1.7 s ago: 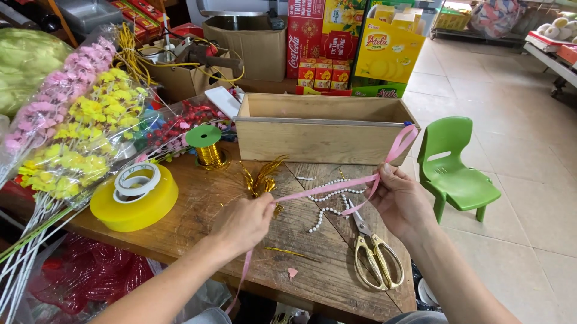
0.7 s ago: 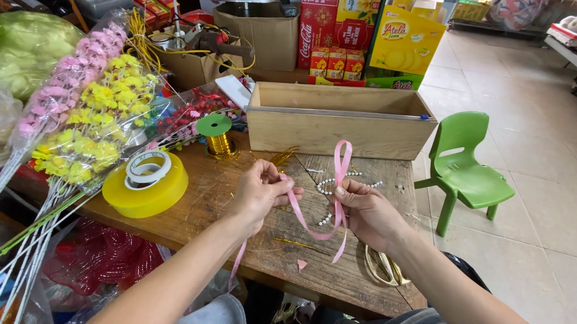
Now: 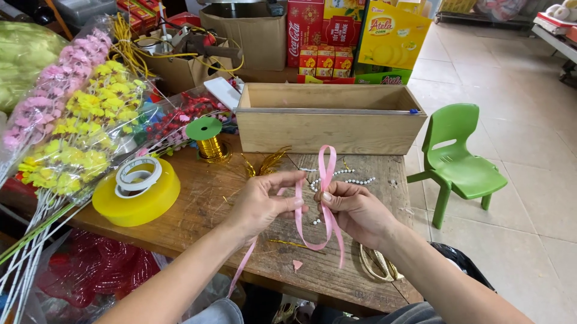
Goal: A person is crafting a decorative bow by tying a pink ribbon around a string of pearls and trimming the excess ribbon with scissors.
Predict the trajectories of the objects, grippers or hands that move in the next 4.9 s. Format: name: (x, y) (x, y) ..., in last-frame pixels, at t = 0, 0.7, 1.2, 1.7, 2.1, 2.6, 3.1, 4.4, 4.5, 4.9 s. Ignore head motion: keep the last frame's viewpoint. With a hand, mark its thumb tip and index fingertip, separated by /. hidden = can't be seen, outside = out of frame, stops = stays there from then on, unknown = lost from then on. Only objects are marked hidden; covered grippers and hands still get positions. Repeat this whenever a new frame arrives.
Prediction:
pink ribbon: (324, 195) (322, 195) (320, 194) (320, 194) (322, 197) (354, 190) (335, 192) (322, 194) (321, 194) (327, 191)
left hand: (306, 202)/(304, 173) (314, 201)/(318, 174) (319, 204)/(321, 174) (320, 203)/(320, 169) (310, 211)/(318, 180) (296, 226)/(306, 200) (307, 203)/(311, 182) (321, 207)/(322, 175) (318, 206)/(321, 174) (312, 217)/(314, 161)
right hand: (319, 192)/(321, 196) (317, 190)/(313, 193) (316, 189)/(314, 191) (317, 187)/(314, 186) (318, 202)/(317, 197) (358, 189)/(355, 184) (332, 195)/(327, 188) (318, 193)/(314, 183) (315, 193)/(313, 184) (325, 191)/(323, 181)

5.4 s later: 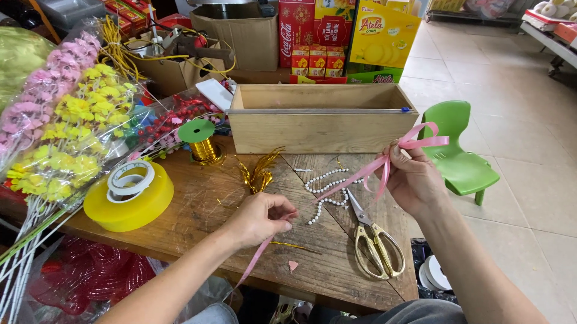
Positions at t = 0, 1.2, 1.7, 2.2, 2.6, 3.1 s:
pink ribbon: (393, 152) (389, 154) (383, 161) (334, 197) (322, 197) (319, 195)
left hand: (289, 227)/(297, 214) (316, 204)/(312, 195) (306, 201)/(305, 189) (295, 178)/(282, 176) (303, 198)/(303, 185) (308, 206)/(310, 180)
right hand: (393, 146)/(395, 143) (388, 153)/(391, 149) (380, 159)/(383, 156) (329, 195)/(330, 192) (320, 196)/(319, 192) (317, 194)/(311, 188)

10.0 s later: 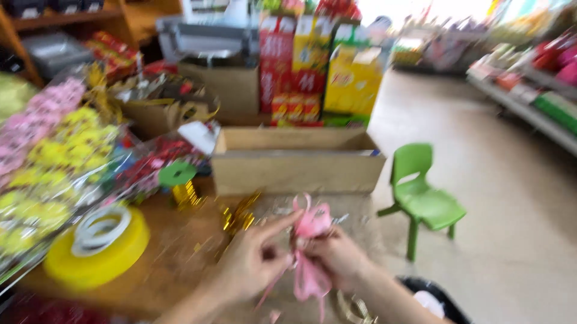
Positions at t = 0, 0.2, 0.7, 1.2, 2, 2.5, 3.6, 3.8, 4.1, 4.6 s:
pink ribbon: (307, 245) (336, 211) (415, 175) (327, 205) (352, 192) (332, 228) (308, 235) (307, 238) (304, 241) (299, 242)
left hand: (288, 258)/(303, 215) (290, 270)/(284, 212) (232, 211)/(230, 179) (285, 223)/(299, 250) (305, 301)/(300, 244) (250, 222)/(261, 221) (278, 248)/(280, 228) (284, 248)/(282, 223) (287, 254)/(287, 223) (292, 253)/(289, 219)
right hand: (298, 242)/(297, 236) (331, 209)/(330, 199) (411, 174)/(417, 174) (326, 203)/(335, 196) (351, 190)/(354, 185) (324, 230)/(332, 214) (300, 235)/(299, 230) (300, 236)/(297, 233) (299, 240)/(296, 234) (293, 239)/(292, 237)

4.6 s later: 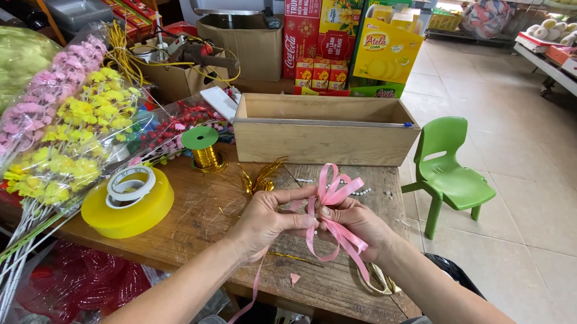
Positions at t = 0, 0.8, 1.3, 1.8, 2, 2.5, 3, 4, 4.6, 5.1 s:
pink ribbon: (325, 211) (325, 209) (324, 211) (350, 211) (364, 201) (347, 206) (331, 208) (337, 207) (398, 167) (367, 194)
left hand: (320, 221)/(317, 187) (325, 222)/(321, 186) (316, 226)/(313, 188) (294, 213)/(301, 205) (290, 227)/(298, 219) (306, 220)/(315, 197) (322, 217)/(323, 188) (312, 227)/(328, 191) (313, 223)/(307, 206) (300, 177)/(305, 173)
right hand: (319, 207)/(318, 205) (320, 204)/(317, 202) (317, 210)/(315, 203) (352, 206)/(340, 198) (364, 200)/(355, 192) (337, 207)/(336, 199) (319, 203)/(317, 202) (327, 203)/(328, 196) (390, 163)/(397, 160) (359, 197)/(365, 187)

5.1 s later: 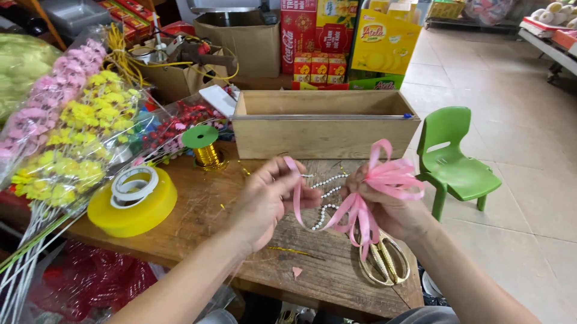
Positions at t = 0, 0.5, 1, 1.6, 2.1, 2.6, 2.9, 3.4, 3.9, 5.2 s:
pink ribbon: (362, 187) (331, 204) (325, 205) (327, 200) (325, 201) (325, 204) (327, 209) (360, 192) (367, 187) (329, 201)
left hand: (296, 172)/(300, 168) (303, 204)/(307, 189) (317, 210)/(317, 181) (324, 209)/(322, 177) (322, 211)/(321, 177) (320, 213)/(318, 177) (311, 226)/(323, 191) (296, 227)/(303, 218) (290, 220)/(298, 210) (317, 208)/(316, 177)
right hand: (355, 190)/(362, 180) (322, 203)/(323, 196) (316, 201)/(315, 201) (314, 193)/(310, 194) (315, 194)/(312, 197) (315, 200)/(313, 199) (314, 209)/(316, 200) (360, 190)/(353, 188) (367, 184)/(361, 182) (317, 199)/(316, 196)

